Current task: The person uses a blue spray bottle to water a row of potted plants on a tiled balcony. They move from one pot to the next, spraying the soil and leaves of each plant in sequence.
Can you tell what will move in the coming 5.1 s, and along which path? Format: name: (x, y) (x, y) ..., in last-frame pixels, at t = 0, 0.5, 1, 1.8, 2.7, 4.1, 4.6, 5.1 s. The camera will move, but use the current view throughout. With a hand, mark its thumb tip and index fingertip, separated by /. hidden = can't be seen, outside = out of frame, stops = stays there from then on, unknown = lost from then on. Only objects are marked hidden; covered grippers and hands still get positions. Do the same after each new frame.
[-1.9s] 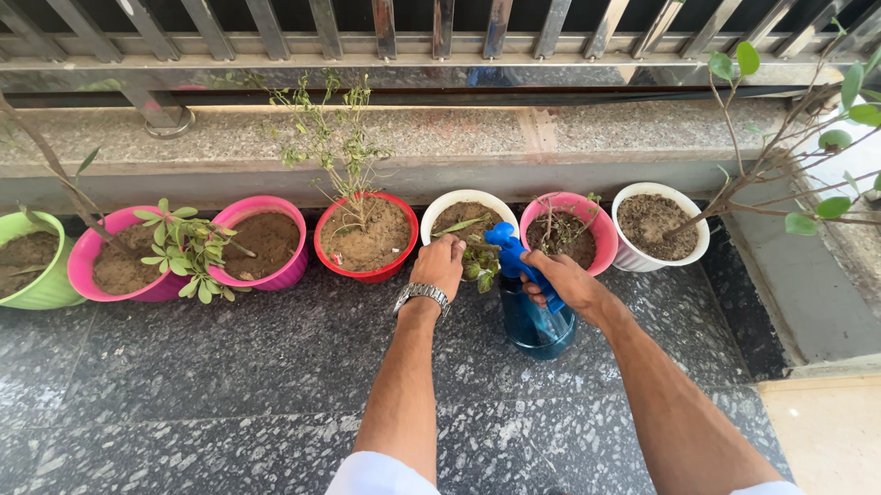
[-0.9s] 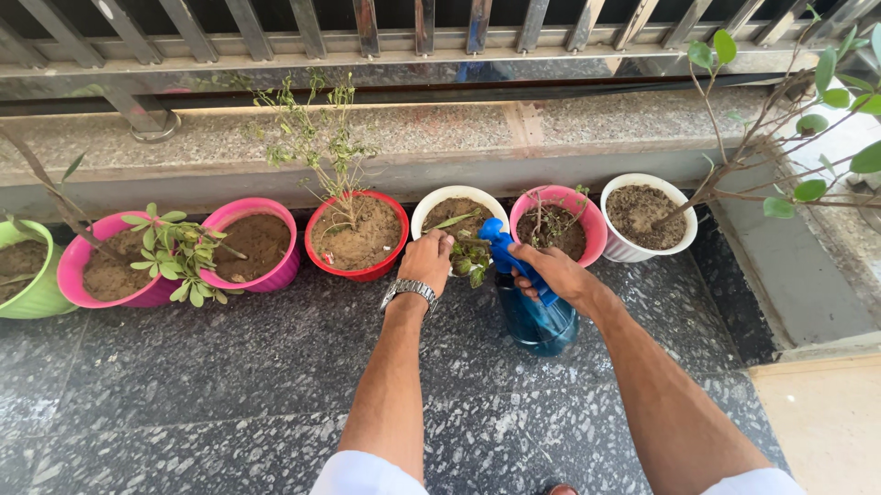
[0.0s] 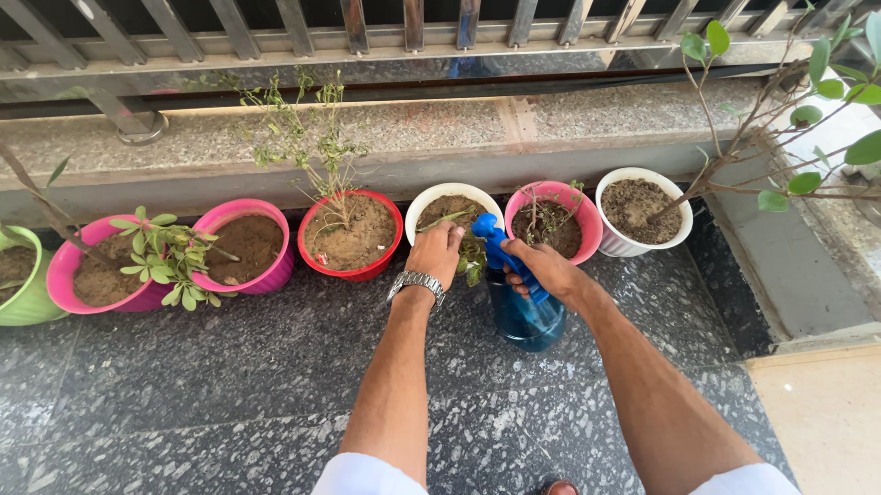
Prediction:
blue pump spray bottle: (522, 290) (524, 290) (563, 296) (577, 295) (575, 296) (576, 299) (581, 298) (629, 281)
left hand: (460, 229)/(454, 233) (481, 206)/(477, 199) (576, 235)/(556, 249) (594, 247)/(584, 278) (584, 247)/(569, 274) (580, 245)/(572, 271) (588, 239)/(575, 272) (646, 236)/(629, 267)
right hand: (506, 245)/(512, 271) (511, 242)/(510, 269) (586, 234)/(567, 261) (598, 251)/(578, 278) (586, 251)/(563, 276) (587, 251)/(568, 273) (600, 248)/(579, 269) (664, 241)/(632, 252)

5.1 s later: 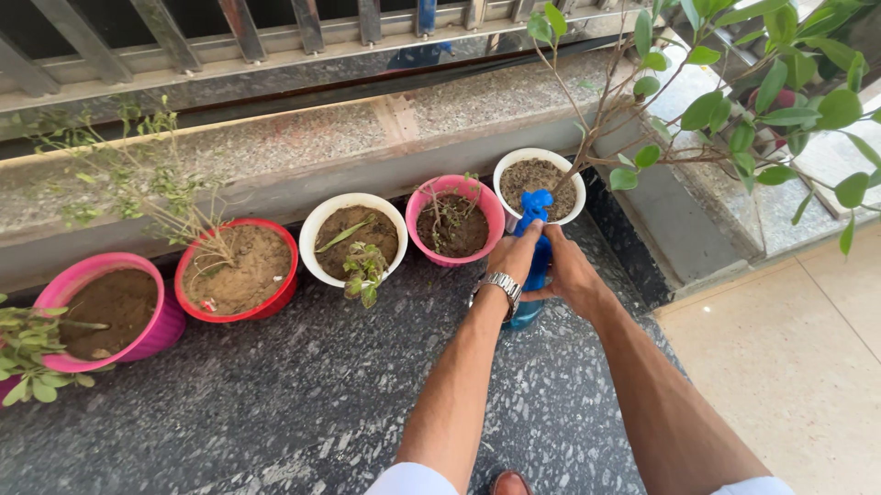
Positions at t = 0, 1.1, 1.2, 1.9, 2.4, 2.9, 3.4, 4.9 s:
blue pump spray bottle: (530, 268) (531, 265) (530, 265) (529, 263) (528, 265) (528, 263) (516, 276) (454, 296)
left hand: (538, 221)/(532, 251) (540, 226)/(537, 249) (538, 218)/(528, 249) (537, 223)/(532, 243) (535, 219)/(532, 250) (533, 224)/(531, 247) (520, 222)/(513, 261) (457, 244)/(451, 274)
right hand: (549, 225)/(526, 239) (543, 227)/(521, 241) (547, 229)/(529, 234) (539, 228)/(518, 243) (544, 227)/(523, 240) (538, 225)/(518, 243) (529, 227)/(504, 250) (464, 245)/(442, 273)

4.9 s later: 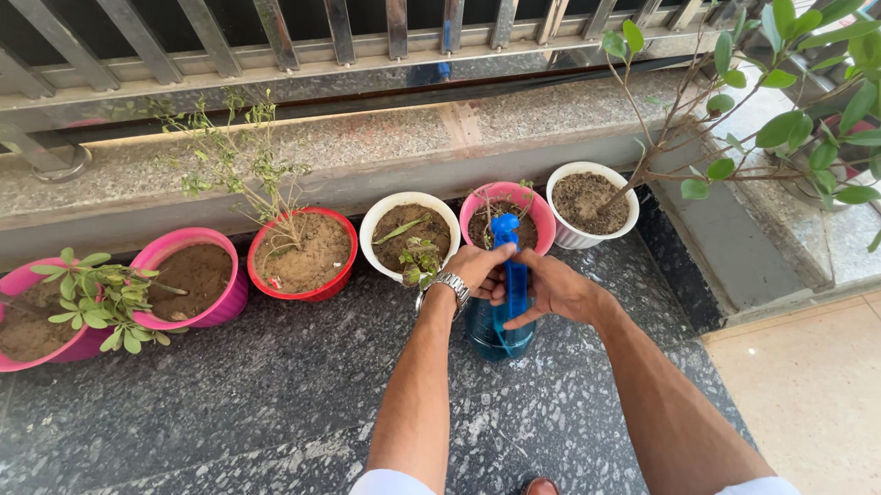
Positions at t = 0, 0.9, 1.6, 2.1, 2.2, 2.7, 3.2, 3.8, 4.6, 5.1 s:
blue pump spray bottle: (505, 296) (503, 300) (502, 300) (502, 299) (499, 299) (378, 336) (313, 332) (296, 330) (286, 339) (280, 334)
left hand: (513, 245)/(503, 275) (509, 244)/(501, 276) (507, 243)/(497, 274) (505, 245)/(494, 274) (496, 240)/(490, 276) (344, 273)/(363, 301) (291, 282)/(312, 306) (281, 276)/(298, 306) (274, 294)/(294, 320) (271, 289)/(293, 317)
right hand: (521, 246)/(495, 272) (516, 251)/(490, 275) (517, 248)/(491, 277) (510, 249)/(485, 277) (504, 248)/(485, 283) (359, 271)/(357, 315) (301, 283)/(301, 315) (277, 282)/(284, 316) (269, 301)/(273, 329) (264, 296)/(268, 323)

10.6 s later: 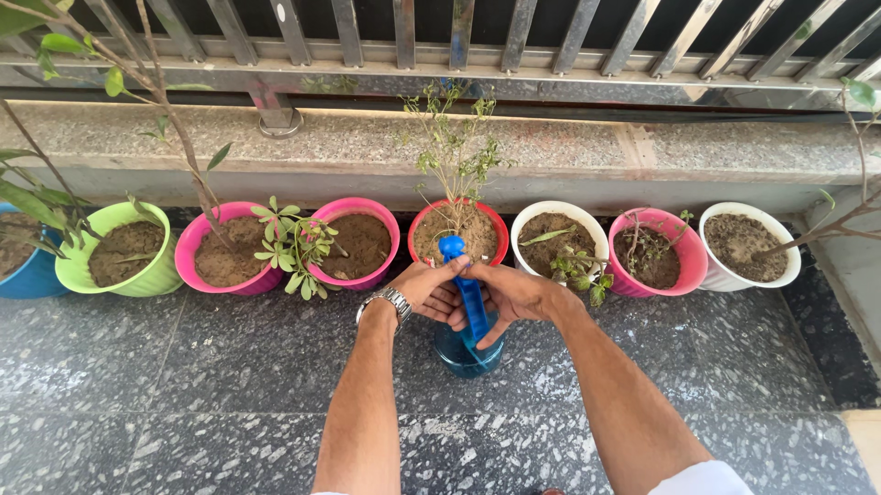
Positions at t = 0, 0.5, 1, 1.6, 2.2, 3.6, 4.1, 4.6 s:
blue pump spray bottle: (469, 313) (431, 316) (386, 303) (376, 299) (355, 312) (365, 307) (362, 304) (377, 298)
left hand: (461, 260)/(454, 293) (421, 257)/(423, 300) (374, 252)/(386, 284) (355, 252)/(371, 288) (338, 261)/(348, 288) (363, 253)/(364, 291) (359, 249)/(363, 290) (337, 235)/(358, 263)
right hand: (466, 265)/(456, 295) (427, 264)/(421, 297) (382, 258)/(382, 284) (364, 255)/(366, 288) (346, 269)/(347, 304) (359, 265)/(354, 292) (364, 261)/(358, 288) (369, 239)/(381, 274)

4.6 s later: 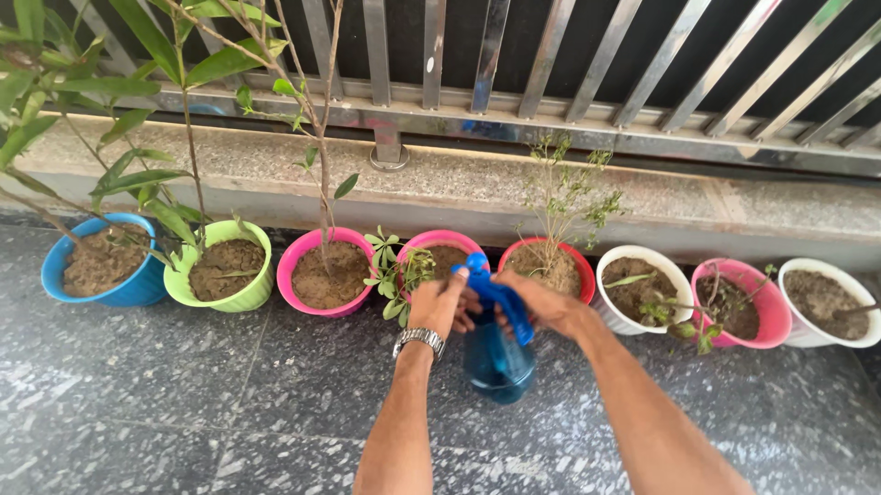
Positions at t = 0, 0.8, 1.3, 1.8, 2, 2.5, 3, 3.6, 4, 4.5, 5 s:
blue pump spray bottle: (496, 333) (518, 320) (526, 321) (523, 321) (511, 317) (510, 326) (512, 331) (507, 326) (513, 329) (515, 336) (510, 328)
left hand: (462, 269)/(474, 296) (471, 244)/(468, 243) (470, 256)/(473, 251) (433, 266)/(447, 253) (432, 267)/(444, 260) (440, 273)/(451, 266) (436, 274)/(446, 267) (461, 236)/(461, 217) (467, 266)/(470, 248) (461, 265)/(474, 244) (461, 239)/(467, 216)
right hand: (494, 276)/(497, 309) (506, 241)/(512, 276) (512, 249)/(513, 284) (519, 248)/(523, 281) (508, 252)/(507, 276) (505, 259)/(509, 292) (496, 275)/(495, 300) (492, 268)/(495, 305) (492, 269)/(495, 306) (492, 270)/(494, 306) (496, 268)/(502, 300)

